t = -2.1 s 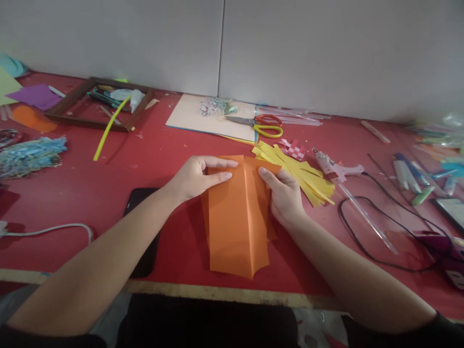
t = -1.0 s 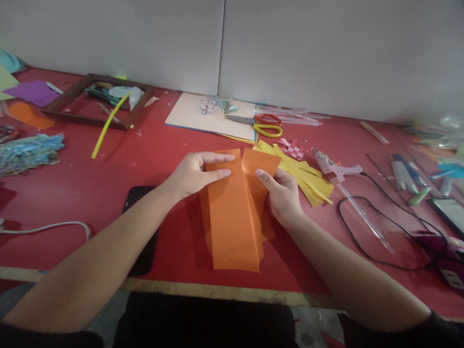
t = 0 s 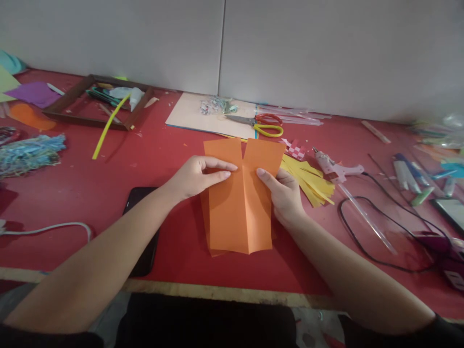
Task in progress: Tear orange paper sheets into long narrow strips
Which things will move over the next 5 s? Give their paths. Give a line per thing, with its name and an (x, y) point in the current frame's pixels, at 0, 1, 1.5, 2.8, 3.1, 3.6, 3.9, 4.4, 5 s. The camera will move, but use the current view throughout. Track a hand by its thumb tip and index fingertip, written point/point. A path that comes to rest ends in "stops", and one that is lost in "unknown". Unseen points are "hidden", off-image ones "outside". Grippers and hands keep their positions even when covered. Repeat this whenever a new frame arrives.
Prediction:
orange paper strip: (259, 196) (259, 192) (262, 167) (275, 156) (262, 156) (263, 154) (265, 156) (281, 149) (291, 142)
orange paper strip: (226, 196) (226, 189) (226, 185) (231, 175) (219, 151) (226, 163) (229, 169) (238, 172) (237, 169)
left hand: (232, 174)/(235, 169) (232, 178)/(235, 170) (229, 174)/(232, 166) (234, 183)/(233, 173) (229, 177)/(234, 175) (232, 179)/(235, 175) (235, 183)/(234, 169) (236, 179)/(235, 167) (237, 176)/(234, 165)
right hand: (259, 170)/(258, 167) (259, 170)/(259, 166) (259, 170)/(259, 167) (266, 164)/(266, 161) (259, 170)/(257, 167) (265, 166)/(261, 164) (272, 163)/(267, 160) (280, 166)/(275, 162) (285, 163)/(280, 159)

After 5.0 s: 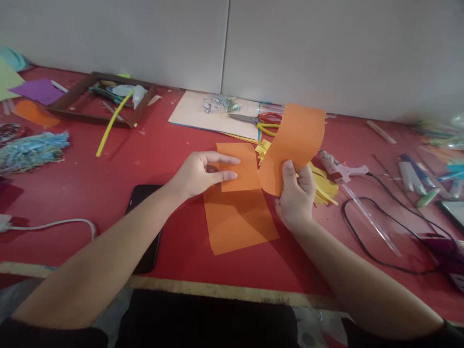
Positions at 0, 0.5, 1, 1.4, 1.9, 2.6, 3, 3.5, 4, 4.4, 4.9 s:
orange paper strip: (296, 141) (296, 145) (271, 156) (238, 173) (237, 175) (228, 180) (229, 182) (229, 173) (228, 175) (228, 176) (232, 179)
orange paper strip: (240, 168) (241, 165) (230, 167) (225, 177) (219, 190) (217, 140) (218, 139) (209, 142) stops
left hand: (240, 175)/(237, 164) (239, 184)/(238, 159) (239, 178)/(231, 168) (234, 163)/(228, 158) (231, 162)/(227, 155) (242, 191)/(241, 177) (243, 193)/(242, 178) (243, 189)/(241, 175) (241, 192)/(240, 177) (243, 193)/(241, 178) (244, 196)/(242, 181)
right hand: (289, 163)/(284, 158) (296, 161)/(291, 156) (276, 169)/(269, 164) (248, 191)/(258, 206) (262, 180)/(260, 190) (252, 188)/(249, 195) (248, 191)/(248, 196) (256, 194)/(256, 196) (247, 190)/(247, 196) (246, 193)/(246, 197) (251, 196)/(251, 198)

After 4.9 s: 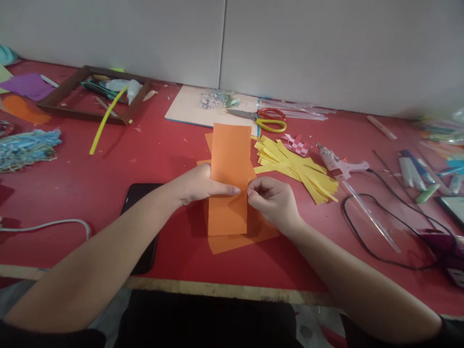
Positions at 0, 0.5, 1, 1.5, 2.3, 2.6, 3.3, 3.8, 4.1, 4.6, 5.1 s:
orange paper strip: (231, 177) (229, 176) (233, 185) (240, 207) (228, 239) (226, 240) (239, 248) (222, 245) (224, 250) (221, 251) (223, 245)
left hand: (243, 194)/(241, 178) (245, 190)/(240, 177) (246, 201)/(240, 186) (250, 186)/(246, 181) (245, 189)/(233, 184) (244, 190)/(233, 186) unknown
right hand: (250, 194)/(250, 196) (261, 183)/(260, 185) (262, 172)/(261, 179) (260, 178)/(260, 182) (247, 183)/(246, 191) (248, 184)/(246, 191) (244, 189)/(241, 193) (246, 192)/(244, 198) stops

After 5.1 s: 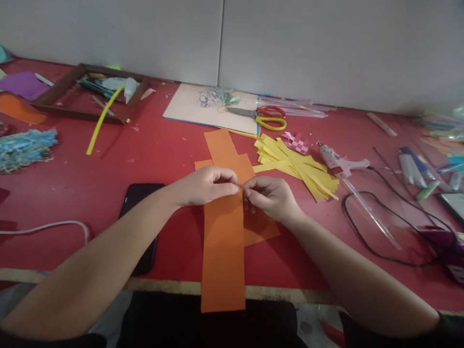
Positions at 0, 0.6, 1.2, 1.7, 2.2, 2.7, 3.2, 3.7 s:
orange paper strip: (223, 245) (225, 247) (222, 250) (220, 250) (217, 254) (233, 234) (247, 200) (249, 200)
left hand: (240, 189)/(234, 195) (240, 190)/(233, 196) (240, 191)/(233, 198) (236, 189)/(231, 197) (240, 194)/(230, 201) (238, 176)/(237, 177) (229, 156)/(225, 153) (228, 167)/(223, 167)
right hand: (244, 193)/(244, 197) (243, 190)/(245, 196) (246, 194)/(246, 199) (255, 172)/(259, 176) (197, 133)/(190, 134) (231, 166)/(223, 157) (251, 184)/(247, 185) (254, 185)/(246, 184)

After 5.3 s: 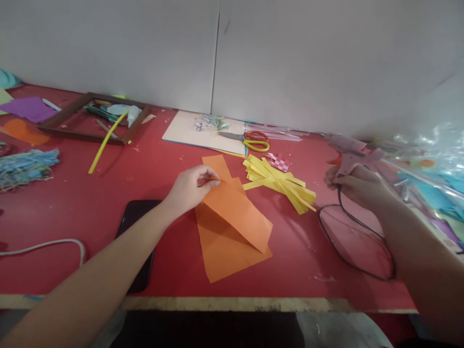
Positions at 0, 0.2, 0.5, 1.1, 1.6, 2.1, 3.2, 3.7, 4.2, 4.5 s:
orange paper strip: (238, 213) (238, 212) (242, 232) (235, 241) (235, 231) (242, 221) (233, 217) (236, 200) (245, 209) (263, 185)
wide orange paper sheet: (226, 237) (226, 237) (226, 237) (210, 238) (211, 240) (220, 234) stops
pink hot glue gun: (349, 153) (339, 163) (285, 183) (257, 180) (258, 179) (261, 175) stops
left hand: (219, 181)/(215, 181) (219, 183)/(216, 183) (226, 196)/(224, 199) (220, 194)/(220, 196) (217, 190)/(215, 192) (224, 184)/(219, 188) (230, 196)/(225, 197) (226, 180)/(228, 191) (235, 200)/(233, 202) (224, 173)/(217, 174)
right hand: (333, 177)/(336, 174) (322, 175)/(326, 173) (297, 187)/(294, 184) (272, 183)/(265, 176) (270, 180)/(266, 173) (257, 189)/(252, 182) (225, 220)/(227, 200) (231, 209)/(229, 206) (238, 204)/(236, 206) (235, 223)/(233, 226)

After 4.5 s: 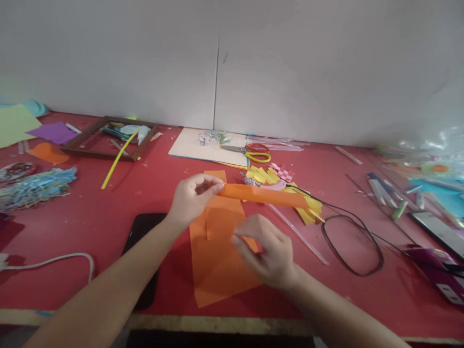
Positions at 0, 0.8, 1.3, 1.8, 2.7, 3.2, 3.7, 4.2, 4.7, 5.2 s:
orange paper strip: (265, 196) (278, 197) (280, 199) (279, 197) (282, 191) (284, 183) (272, 185) (263, 185) (265, 187) (259, 190)
left hand: (226, 185)/(220, 186) (240, 209)/(231, 198) (241, 207)/(231, 204) (240, 210)/(232, 210) (237, 213)/(227, 216) (236, 208)/(228, 211) (220, 184)/(235, 201) (242, 210)/(216, 210) (242, 217)/(230, 200) (245, 230)/(244, 225)
right hand: (239, 235)/(237, 238) (247, 200)/(249, 199) (248, 201)/(249, 203) (243, 201)/(243, 207) (239, 206)/(238, 210) (254, 195)/(258, 206) (246, 204)/(250, 215) (253, 202)/(255, 208) (253, 200)/(255, 211) (252, 200)/(259, 210)

